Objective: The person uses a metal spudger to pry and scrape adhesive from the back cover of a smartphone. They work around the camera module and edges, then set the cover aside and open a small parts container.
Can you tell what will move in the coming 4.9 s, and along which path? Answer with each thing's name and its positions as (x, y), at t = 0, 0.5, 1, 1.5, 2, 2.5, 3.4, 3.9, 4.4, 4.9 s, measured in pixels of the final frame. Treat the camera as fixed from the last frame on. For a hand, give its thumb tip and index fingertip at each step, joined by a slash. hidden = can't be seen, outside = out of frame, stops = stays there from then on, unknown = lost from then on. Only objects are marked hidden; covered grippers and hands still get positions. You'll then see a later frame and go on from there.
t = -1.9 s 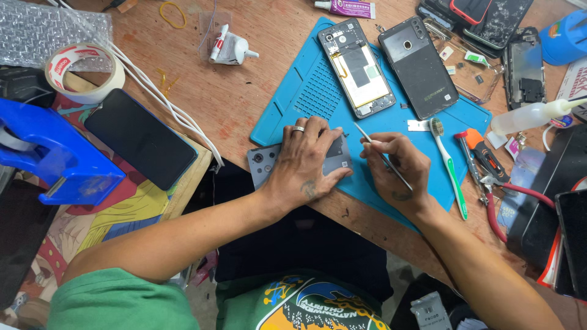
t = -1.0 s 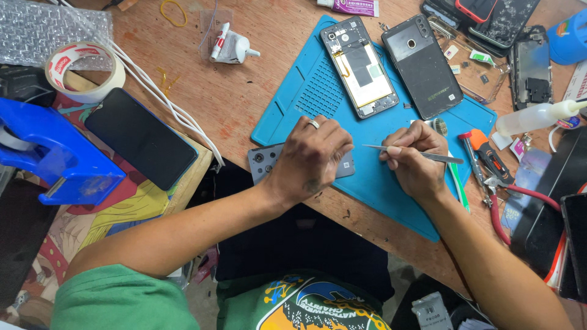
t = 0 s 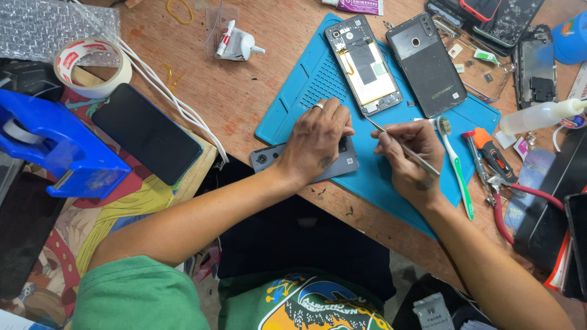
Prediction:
gray phone back cover: (305, 161) (309, 167) (314, 168) (314, 171) (317, 179) (341, 208) (348, 201) (340, 198) (346, 193) (344, 198)
metal tweezers used as spudger: (403, 147) (386, 149) (397, 148) (398, 147) (393, 147) (392, 149) (399, 146) (398, 148) (406, 144) (402, 147)
left hand: (355, 125)/(342, 129) (358, 131)/(349, 139) (342, 121)/(338, 124) (366, 139)/(362, 131) (359, 143)/(354, 145) (350, 154)/(345, 157) (361, 140)/(353, 145) (356, 146)/(356, 148) (354, 128)/(342, 142) (360, 147)/(354, 149)
right hand: (384, 136)/(392, 133) (357, 155)/(366, 145) (364, 151)/(381, 145) (366, 151)/(381, 145) (362, 155)/(380, 149) (361, 159)/(379, 150) (369, 152)/(386, 148) (368, 154)/(383, 149) (375, 147)/(391, 142) (371, 151)/(388, 146)

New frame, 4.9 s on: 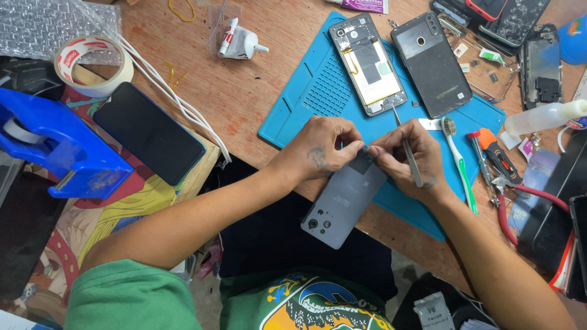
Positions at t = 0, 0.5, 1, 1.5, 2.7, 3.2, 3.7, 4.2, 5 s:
metal tweezers used as spudger: (406, 146) (401, 147) (403, 147) (403, 148) (403, 148) (407, 147) (408, 147) (420, 141) (412, 142)
left hand: (363, 145)/(357, 147) (354, 148)/(352, 152) (355, 149)/(352, 152) (356, 150)/(354, 153) (359, 151)/(351, 154) (354, 148)/(351, 153) (368, 152)/(345, 150) (351, 145)/(354, 150) (356, 145)/(348, 151)
right hand: (374, 150)/(392, 145) (370, 154)/(386, 148) (372, 154)/(388, 147) (372, 155)/(388, 147) (371, 155)/(387, 148) (375, 155)/(391, 148) (377, 153)/(392, 147) (389, 144)/(405, 137) (378, 151)/(396, 143)

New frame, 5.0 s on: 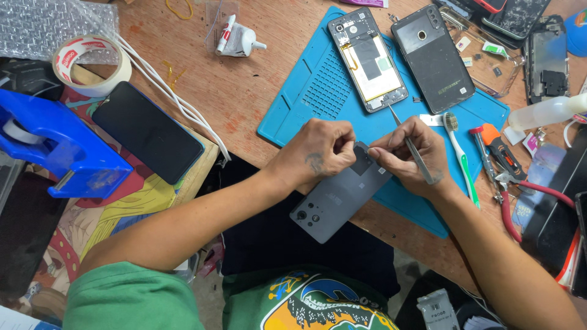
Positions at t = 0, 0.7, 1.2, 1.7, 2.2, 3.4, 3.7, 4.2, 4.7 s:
gray phone back cover: (342, 192) (336, 191) (309, 177) (305, 142) (309, 145) (314, 142) stops
metal tweezers used as spudger: (410, 143) (407, 144) (405, 143) (431, 143) (393, 139) (404, 155) stops
left hand: (354, 146)/(346, 152) (357, 144)/(351, 151) (346, 148)/(339, 151) (350, 131)/(351, 123) (360, 150)/(349, 134) (345, 179)/(353, 147) stops
right hand: (376, 152)/(394, 144) (374, 155)/(391, 145) (373, 155)/(388, 144) (429, 136)/(403, 120) (383, 139)/(385, 115) (384, 163)/(381, 160) (382, 165)/(380, 165) (380, 161)/(380, 161) (380, 160)/(380, 160)

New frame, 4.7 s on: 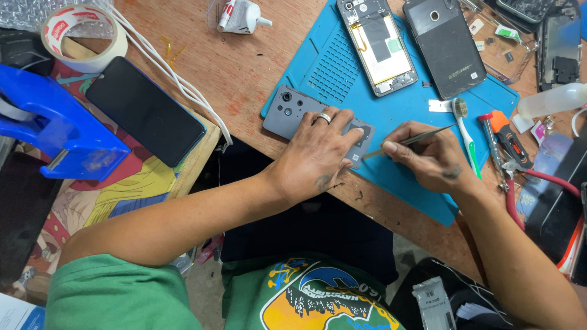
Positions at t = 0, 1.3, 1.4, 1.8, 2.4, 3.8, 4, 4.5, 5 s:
metal tweezers used as spudger: (408, 141) (432, 123) (432, 123) (425, 131) (389, 174) (389, 167) (403, 158) (405, 159) (415, 147)
left hand: (349, 166)/(358, 133) (338, 170)/(362, 153) (342, 174)/(366, 149) (355, 181)/(362, 149) (355, 180)/(363, 140) (363, 175)/(364, 146) (368, 176)/(359, 151) (359, 174)/(342, 114) (311, 155)/(335, 115)
right hand: (387, 147)/(387, 148) (412, 124)/(411, 126) (412, 122)/(410, 125) (400, 131)/(404, 129) (380, 167)/(381, 159) (374, 156)/(380, 152) (382, 148)/(388, 146) (384, 153)/(390, 151) (389, 142)/(394, 136)

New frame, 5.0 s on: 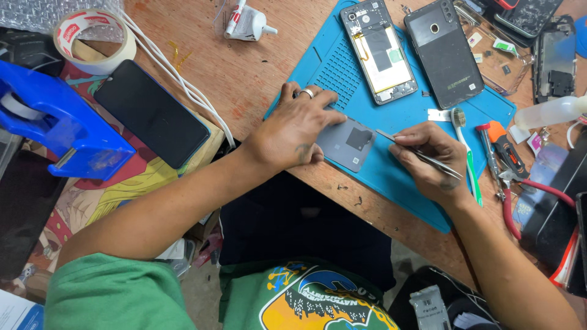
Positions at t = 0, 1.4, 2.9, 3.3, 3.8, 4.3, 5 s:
gray phone back cover: (323, 129) (338, 108) (339, 97) stops
metal tweezers used as spudger: (419, 155) (411, 156) (401, 166) (397, 173) (396, 169) (399, 170) (396, 163)
left hand: (317, 159)/(341, 121) (342, 168)/(358, 123) (357, 154)/(363, 137) stops
right hand: (394, 149)/(399, 143) (391, 142)/(387, 135) (387, 153)/(385, 150) (383, 158)/(391, 159) (381, 155)/(391, 156) (384, 154)/(394, 158) (381, 150)/(390, 149)

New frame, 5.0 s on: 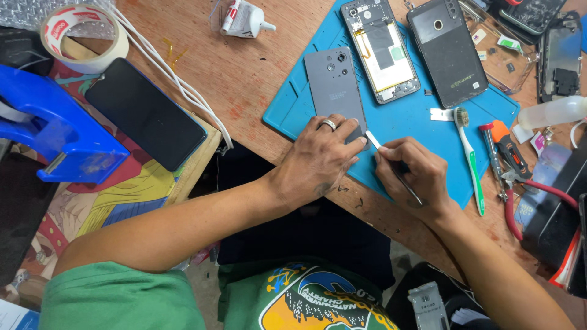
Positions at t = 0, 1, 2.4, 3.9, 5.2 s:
gray phone back cover: (337, 98) (335, 96) (336, 99) (336, 100) (337, 122)
metal tweezers used as spudger: (394, 168) (391, 161) (393, 162) (393, 160) (407, 167)
left hand: (353, 160)/(357, 142) (354, 159)/(360, 141) (353, 160)/(360, 140) (356, 158)/(361, 140) (356, 155)/(352, 118)

